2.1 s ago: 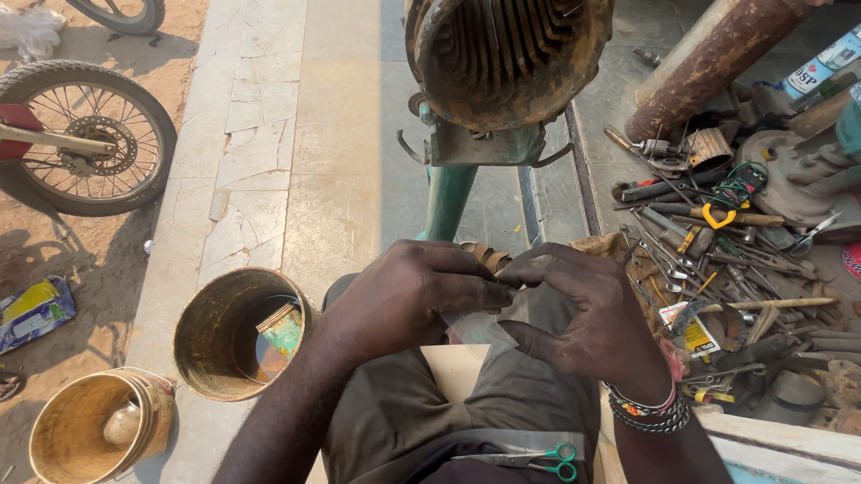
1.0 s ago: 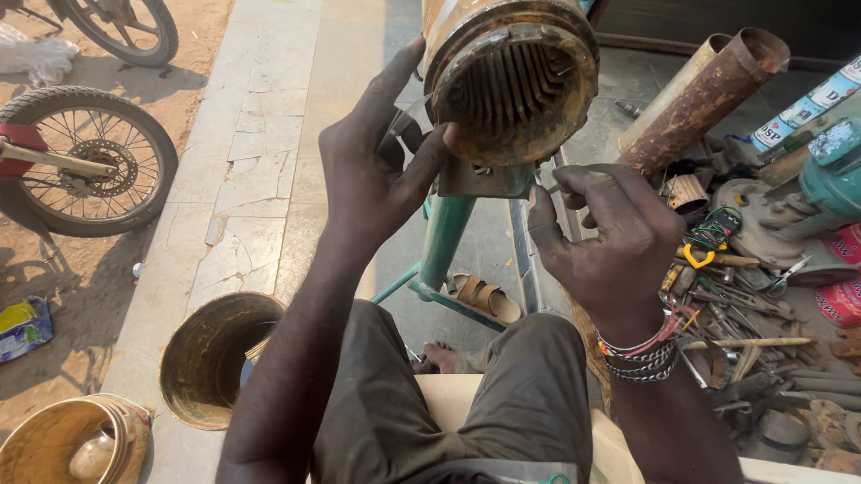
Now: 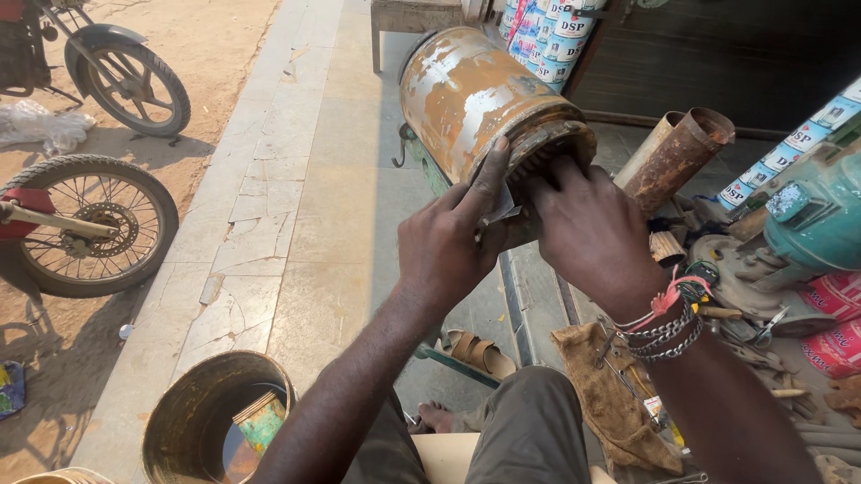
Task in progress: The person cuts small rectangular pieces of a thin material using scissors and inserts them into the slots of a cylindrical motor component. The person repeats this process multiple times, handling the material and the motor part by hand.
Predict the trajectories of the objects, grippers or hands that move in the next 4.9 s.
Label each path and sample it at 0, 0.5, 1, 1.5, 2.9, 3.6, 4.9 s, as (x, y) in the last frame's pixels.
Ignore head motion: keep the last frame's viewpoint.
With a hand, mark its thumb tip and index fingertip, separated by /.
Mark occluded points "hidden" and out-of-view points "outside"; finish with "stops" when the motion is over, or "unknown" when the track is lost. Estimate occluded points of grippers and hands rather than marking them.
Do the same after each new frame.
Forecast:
bunch of translucent insulation pieces: (498, 208) (488, 208) (482, 211) (486, 205) (473, 317) (458, 314) (461, 334)
left hand: (500, 224)/(502, 142) (486, 225)/(495, 142) (484, 227)/(493, 146) (486, 228)/(493, 144) (498, 320)/(503, 319) (491, 325)/(492, 328) (489, 332)/(486, 307)
right hand: (544, 217)/(542, 192) (540, 231)/(550, 211) (538, 247)/(543, 219) (541, 224)/(535, 203) (513, 320)/(514, 298) (509, 335)/(509, 320) (494, 343)/(505, 315)

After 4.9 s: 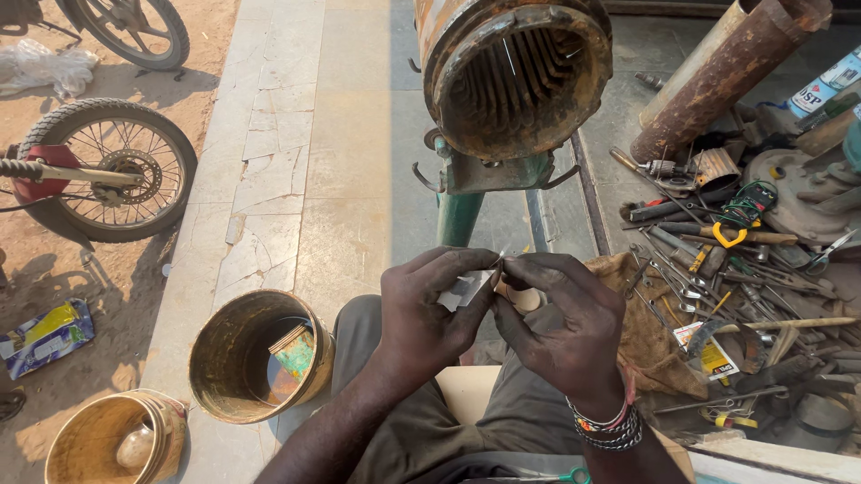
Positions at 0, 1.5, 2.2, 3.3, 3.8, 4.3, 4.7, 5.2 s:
bunch of translucent insulation pieces: (465, 288) (475, 301) (436, 285) (456, 285) (473, 289) (469, 296) (469, 297) (499, 284)
left hand: (496, 285)/(494, 257) (495, 308)/(502, 278) (465, 284)/(473, 269) (495, 285)/(498, 288) (493, 293)/(492, 284) (507, 305)/(491, 278) (494, 302)/(492, 281) (532, 281)/(536, 257)
right hand: (503, 296)/(515, 266) (509, 295)/(515, 286) (558, 283)/(562, 281) (515, 296)/(515, 278) (516, 301)/(512, 292) (504, 290)/(516, 274) (515, 289)/(517, 271) (506, 252)/(505, 237)

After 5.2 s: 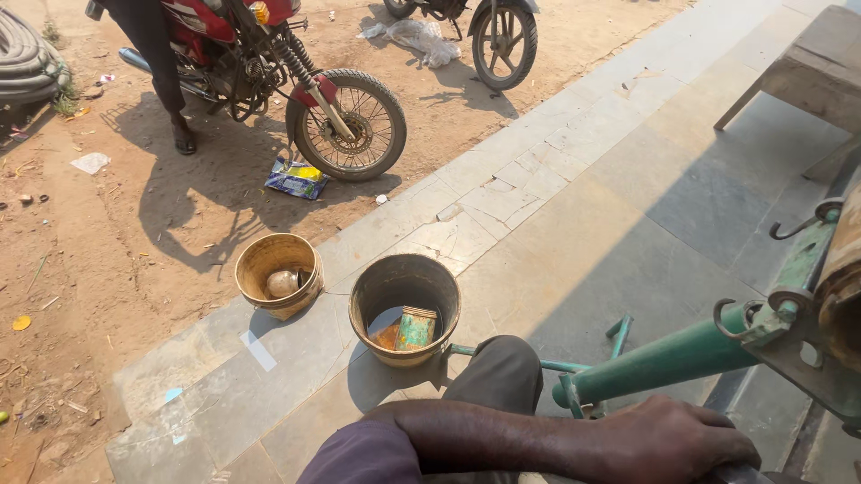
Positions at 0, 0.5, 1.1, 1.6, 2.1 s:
bunch of translucent insulation pieces: (699, 448) (720, 463) (716, 469) (644, 380) (648, 443)
left hand: (730, 476)/(750, 461) (710, 468)/(734, 454) outside/(713, 465) (666, 407)/(670, 390) (649, 458)/(705, 476)
right hand: (698, 429)/(707, 417) (716, 433)/(718, 426) outside outside outside/(714, 461)

